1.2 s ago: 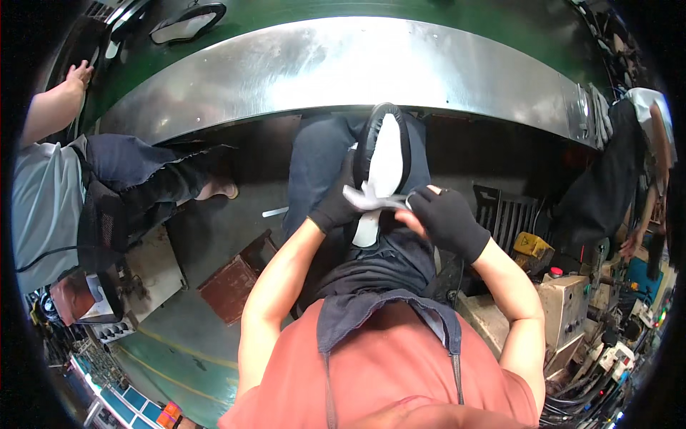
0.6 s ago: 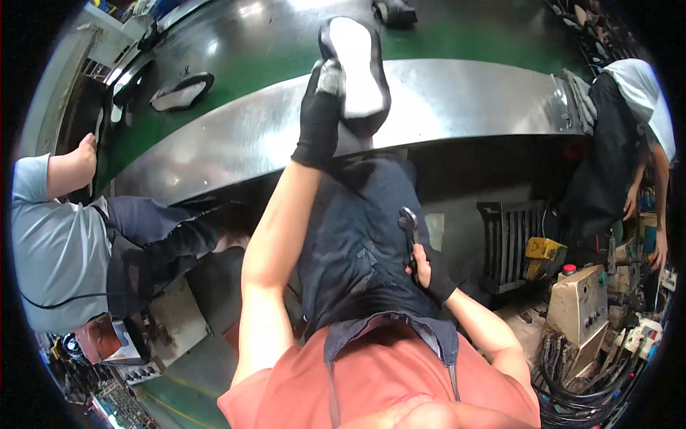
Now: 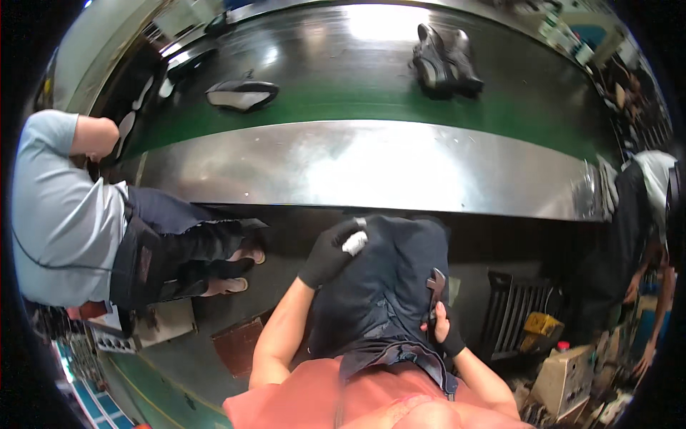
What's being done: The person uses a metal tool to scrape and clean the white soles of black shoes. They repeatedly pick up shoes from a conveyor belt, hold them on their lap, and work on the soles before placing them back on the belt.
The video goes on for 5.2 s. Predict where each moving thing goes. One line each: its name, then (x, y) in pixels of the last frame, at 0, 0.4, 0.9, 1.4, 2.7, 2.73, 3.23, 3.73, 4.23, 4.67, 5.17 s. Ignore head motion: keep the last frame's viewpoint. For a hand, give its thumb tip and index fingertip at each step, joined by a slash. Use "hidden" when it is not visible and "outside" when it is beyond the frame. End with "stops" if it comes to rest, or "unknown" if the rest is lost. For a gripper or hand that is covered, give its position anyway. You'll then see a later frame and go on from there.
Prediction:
black shoe with white sole: (242, 94) (238, 95) (240, 87) (301, 73) (386, 271) (389, 271) (391, 281) (386, 323) (383, 325) (384, 318) (380, 316)
metal lasting pliers: (434, 297) (441, 295) (436, 295) (431, 288) (433, 283) (427, 287) (404, 279) (406, 309) (407, 337) (408, 359) hidden
left hand: (361, 238)/(362, 224) (293, 90)/(258, 83) (248, 109)/(230, 97) (307, 96)/(295, 89) (390, 227)/(402, 227) (388, 218)/(405, 226) (386, 240)/(411, 244) (399, 367)/(381, 292) (394, 353)/(394, 301) (399, 336)/(396, 293) (394, 346)/(393, 294)
right hand: (440, 303)/(426, 318) (440, 304)/(430, 319) (436, 305)/(426, 321) (434, 298)/(422, 316) (431, 306)/(416, 309) (430, 313)/(415, 314) (404, 297)/(397, 308) (404, 370)/(406, 358) (412, 370)/(418, 355) (411, 364)/(419, 350) (407, 353)/(412, 335)

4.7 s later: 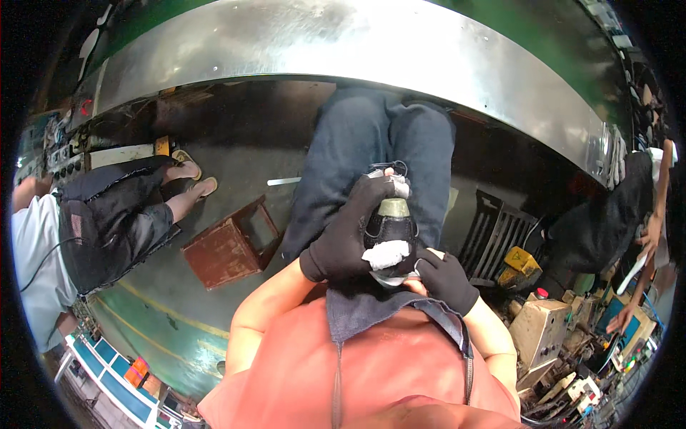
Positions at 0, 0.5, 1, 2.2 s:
black shoe with white sole: (390, 228) (384, 227) (391, 168) (383, 164)
metal lasting pliers: (401, 279) hidden hidden (393, 163)
left hand: (402, 253)/(402, 194) (394, 266)/(398, 196) (365, 128)/(385, 139) (383, 171)/(363, 139)
right hand: (404, 286)/(415, 269) (400, 270)/(408, 249) (424, 202)/(426, 212) (408, 170)/(423, 183)

